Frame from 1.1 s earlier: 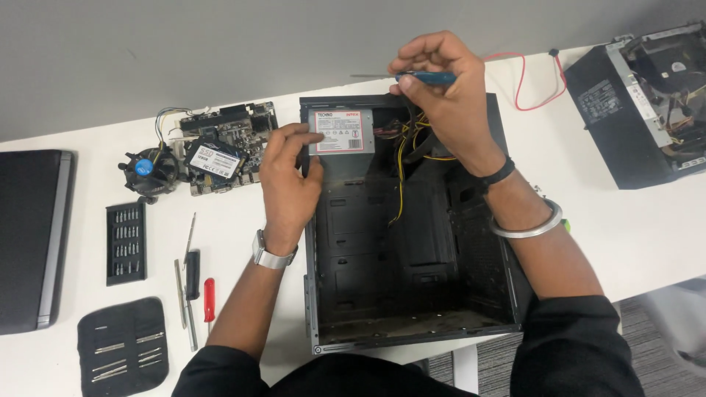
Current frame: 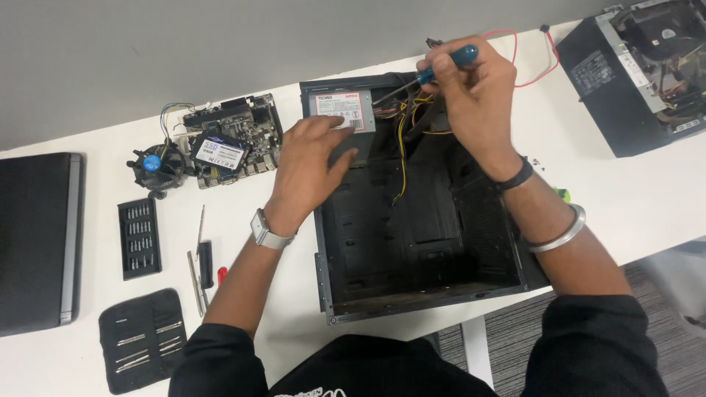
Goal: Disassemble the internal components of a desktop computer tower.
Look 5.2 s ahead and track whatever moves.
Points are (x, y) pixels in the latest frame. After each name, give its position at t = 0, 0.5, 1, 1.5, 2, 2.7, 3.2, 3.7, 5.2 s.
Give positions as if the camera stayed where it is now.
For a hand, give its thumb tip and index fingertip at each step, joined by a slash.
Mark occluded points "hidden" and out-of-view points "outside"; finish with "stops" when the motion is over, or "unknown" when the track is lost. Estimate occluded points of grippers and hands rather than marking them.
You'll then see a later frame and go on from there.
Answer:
blue-handled screwdriver: (424, 77) (423, 76) (400, 113) (323, 178) (312, 179) (318, 159) (311, 135) (307, 132) hidden
open black computer tower case: (421, 198) (421, 198) (421, 198) (421, 198) (415, 188) (403, 206) (387, 191) (388, 189) (373, 173)
left hand: (351, 151)/(350, 130) (346, 152)/(352, 135) (298, 138)/(290, 111) (292, 163)/(293, 157) (302, 185)/(291, 156) (302, 165)/(301, 154) (290, 138)/(293, 129) (292, 152)/(291, 136) (303, 158)/(281, 133)
right hand: (437, 59)/(431, 61) (432, 52)/(426, 59) (380, 121)/(381, 114) (338, 216)/(330, 205) (327, 226)/(328, 211) (335, 202)/(334, 193) (326, 175)/(325, 167) (319, 177)/(311, 165) (315, 127)/(303, 116)

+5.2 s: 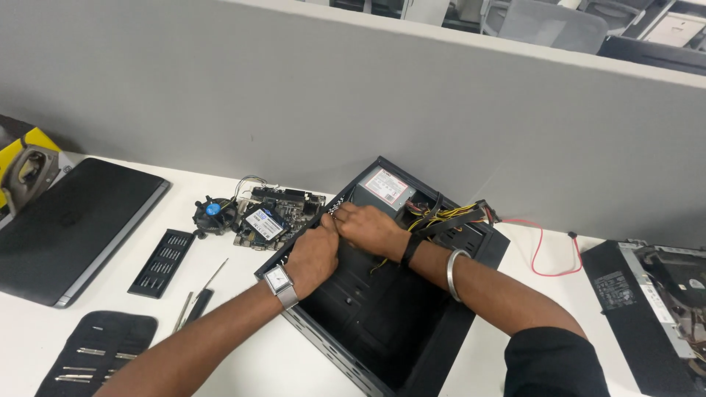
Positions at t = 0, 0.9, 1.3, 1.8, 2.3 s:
open black computer tower case: (384, 281) (384, 273) (382, 272) (368, 274) (384, 276)
left hand: (332, 253)/(325, 228) (330, 218)/(321, 223) (326, 221)/(320, 217) (341, 207)/(335, 224) (330, 208)/(319, 209)
right hand: (352, 234)/(346, 223) (392, 179)/(407, 177) (394, 177)/(405, 176) (395, 178)/(404, 176) (400, 180)/(408, 179)

